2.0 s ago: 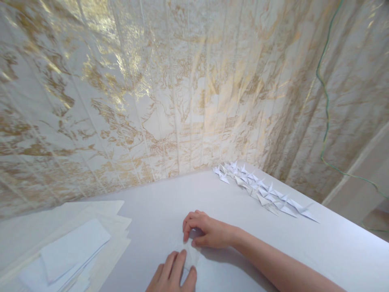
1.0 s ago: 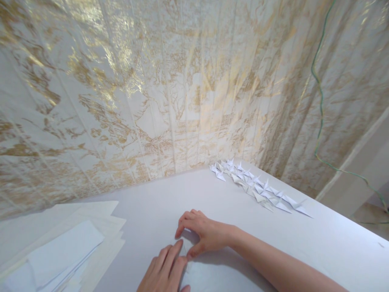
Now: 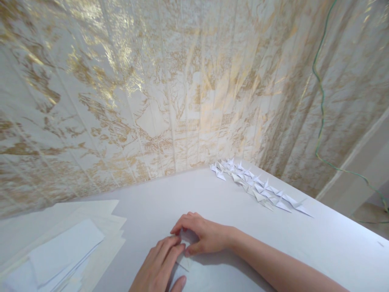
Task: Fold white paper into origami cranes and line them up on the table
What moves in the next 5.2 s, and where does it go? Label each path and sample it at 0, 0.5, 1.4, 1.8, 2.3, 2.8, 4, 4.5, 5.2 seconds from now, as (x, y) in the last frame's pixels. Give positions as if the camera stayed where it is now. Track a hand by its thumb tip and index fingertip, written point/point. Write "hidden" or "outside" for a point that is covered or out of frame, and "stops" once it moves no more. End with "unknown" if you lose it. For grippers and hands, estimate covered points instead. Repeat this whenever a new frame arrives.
left hand: (177, 273)/(184, 250) (178, 272)/(187, 249) (178, 276)/(180, 272) (179, 273)/(181, 270) (181, 275)/(184, 267) (180, 274)/(183, 268) (180, 274)/(182, 281) (180, 267)/(180, 277) (177, 268)/(179, 277)
right hand: (184, 259)/(172, 237) (185, 266)/(166, 239) (186, 263)/(166, 243) (184, 264)/(165, 244) (183, 266)/(166, 245) (183, 265)/(166, 244) (188, 272)/(169, 251) (187, 272)/(169, 253) (182, 277)/(170, 256)

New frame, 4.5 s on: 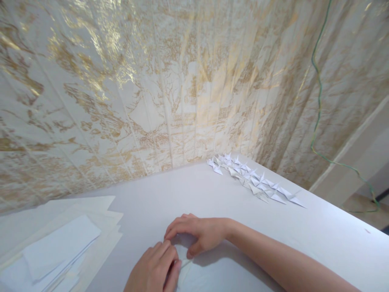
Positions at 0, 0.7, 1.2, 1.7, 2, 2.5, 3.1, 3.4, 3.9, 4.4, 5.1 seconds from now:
right hand: (184, 263)/(166, 246) (179, 268)/(167, 248) (178, 267)/(167, 249) (178, 260)/(169, 248) (177, 261)/(168, 250) (180, 264)/(166, 246) (180, 265)/(167, 247) (178, 268)/(167, 247) (177, 267)/(167, 250) (178, 263)/(168, 250) (179, 262)/(168, 249)

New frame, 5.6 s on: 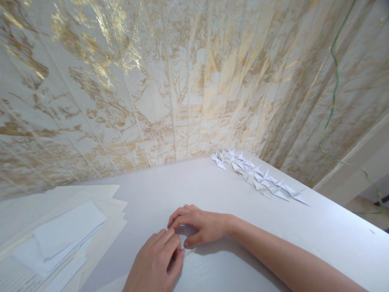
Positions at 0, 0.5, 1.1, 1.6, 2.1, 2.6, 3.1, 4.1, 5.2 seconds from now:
right hand: (183, 250)/(171, 238) (183, 244)/(172, 237) (183, 242)/(173, 237) stops

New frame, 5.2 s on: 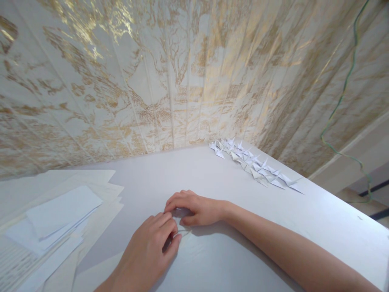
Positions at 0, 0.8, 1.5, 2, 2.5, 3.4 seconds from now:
partly folded white origami paper: (181, 229) (180, 227) (177, 228) (173, 227) (174, 239) (172, 237)
left hand: (175, 233)/(173, 243) (172, 231)/(174, 241) (169, 233)/(167, 244) (168, 233)/(168, 243) (161, 237)/(168, 237) unknown
right hand: (182, 223)/(167, 217) (179, 234)/(168, 217) (183, 233)/(167, 220) (179, 235)/(183, 232) (180, 234)/(179, 232) (176, 241)/(172, 228)

